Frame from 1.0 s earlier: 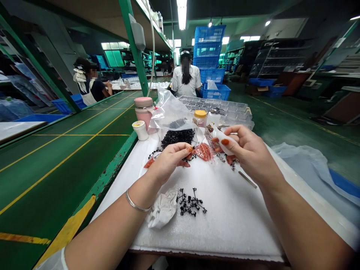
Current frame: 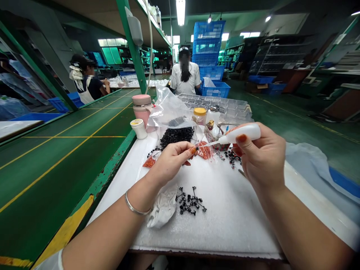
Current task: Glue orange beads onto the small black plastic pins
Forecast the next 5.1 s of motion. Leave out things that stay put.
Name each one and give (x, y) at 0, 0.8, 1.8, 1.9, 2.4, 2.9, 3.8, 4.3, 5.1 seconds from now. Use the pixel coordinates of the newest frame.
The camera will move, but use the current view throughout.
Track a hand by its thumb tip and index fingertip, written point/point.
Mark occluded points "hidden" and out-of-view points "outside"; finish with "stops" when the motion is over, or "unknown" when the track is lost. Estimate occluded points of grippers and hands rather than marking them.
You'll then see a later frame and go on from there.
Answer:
white glue bottle with thin nozzle: (241, 133) (245, 129) (236, 133) (237, 132) (223, 153) (213, 156) (212, 157) (221, 148) (230, 146)
small black plastic pin: (197, 149) (196, 148) (193, 147) (192, 146) (188, 144) (189, 145) (191, 146) (191, 147) (196, 150)
left hand: (198, 150)/(197, 156) (198, 150)/(197, 156) (197, 152)/(197, 152) (196, 151)/(195, 151) (191, 148)/(191, 148) (193, 149)/(191, 150) (194, 150)/(193, 151) (195, 149)/(193, 151) (198, 153)/(197, 157)
right hand: (236, 134)/(234, 133) (247, 123)/(240, 132) (224, 139)/(229, 127) (224, 139)/(228, 130) (221, 159)/(218, 159) (211, 160)/(205, 155) (213, 160)/(207, 156) (219, 151)/(214, 151) (211, 148)/(212, 145)

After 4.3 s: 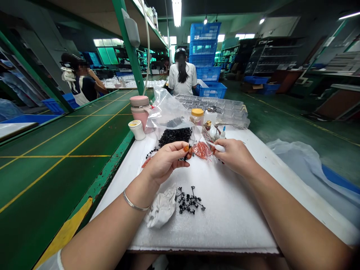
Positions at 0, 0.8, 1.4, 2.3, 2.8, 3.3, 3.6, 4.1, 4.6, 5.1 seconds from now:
white glue bottle with thin nozzle: (219, 148) (227, 146) (224, 148) (220, 150) (192, 171) (184, 176) (185, 176) (214, 152) stops
small black plastic pin: (190, 147) (194, 150) (196, 151) (199, 155) (175, 135) (169, 132) (171, 133) (189, 147) (197, 153) (198, 156)
left hand: (193, 150)/(192, 152) (196, 153)/(195, 157) (198, 154)/(197, 159) (201, 155)/(200, 160) (179, 139)/(177, 140) (172, 136)/(172, 136) (174, 137)/(173, 137) (192, 147)/(191, 152) (199, 153)/(199, 158) (197, 157)/(197, 163)
right hand: (216, 151)/(212, 151) (209, 148)/(210, 145) (207, 151)/(206, 149) (202, 153)/(203, 153) (186, 174)/(182, 178) (180, 178)/(179, 178) (186, 179)/(182, 180) (197, 154)/(200, 156) (199, 152)/(204, 156) (197, 154)/(201, 158)

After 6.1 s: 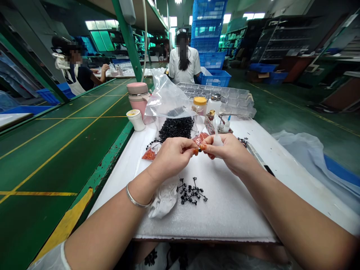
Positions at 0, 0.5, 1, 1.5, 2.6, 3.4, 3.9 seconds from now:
white glue bottle with thin nozzle: (217, 142) (221, 140) (221, 141) (220, 142) (223, 145) stops
left hand: (195, 151)/(197, 156) (196, 146)/(197, 153) (194, 145)/(197, 151) (194, 146)/(198, 151) (202, 145)/(199, 153) (203, 143)/(204, 150) (203, 143)/(204, 150)
right hand: (199, 147)/(204, 151) (199, 144)/(198, 144) (199, 144)/(198, 146) (198, 143)/(198, 148) (202, 143)/(200, 143) stops

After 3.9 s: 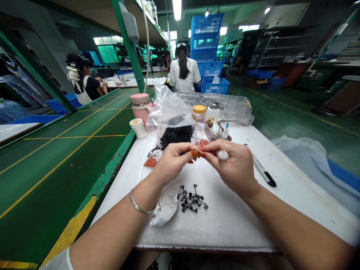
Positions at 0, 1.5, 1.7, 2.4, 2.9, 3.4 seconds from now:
white glue bottle with thin nozzle: (223, 154) (258, 136) (255, 137) (267, 133) (253, 125) (225, 144)
thin metal needle: hidden (219, 139) (216, 140) (227, 131) (230, 127) hidden
right hand: (201, 152)/(201, 151) (237, 124)/(231, 130) (234, 126)/(228, 132) (248, 118)/(243, 123) (238, 120)/(235, 125) (204, 144)/(203, 139)

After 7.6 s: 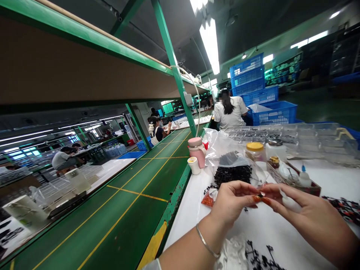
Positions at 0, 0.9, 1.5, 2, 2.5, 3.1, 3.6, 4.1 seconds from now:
left hand: (267, 200)/(260, 193) (268, 200)/(261, 198) (267, 203)/(264, 200) (268, 207)/(265, 200) (268, 206)/(266, 202) (265, 201)/(269, 203) (266, 202)/(269, 205) (264, 198)/(267, 203)

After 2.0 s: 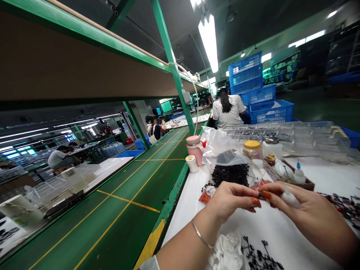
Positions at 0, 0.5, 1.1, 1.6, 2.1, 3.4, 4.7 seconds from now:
white glue bottle with thin nozzle: (290, 199) (290, 199) (291, 197) (288, 199) (289, 199) (289, 195) (319, 179)
small black plastic pin: (260, 196) (260, 197) (259, 195) (260, 196) (258, 193) (257, 191) (250, 186)
left hand: (263, 204)/(261, 197) (264, 202)/(262, 198) (261, 197)/(264, 199) (262, 199)/(264, 201) (260, 195)/(263, 200) (258, 192)/(260, 199) (254, 188)/(254, 193)
right hand: (264, 192)/(260, 194) (263, 192)/(259, 193) (264, 191)/(260, 194) (264, 193)/(260, 196) (264, 193)/(259, 194) (264, 189)/(267, 194) (302, 181)/(307, 175)

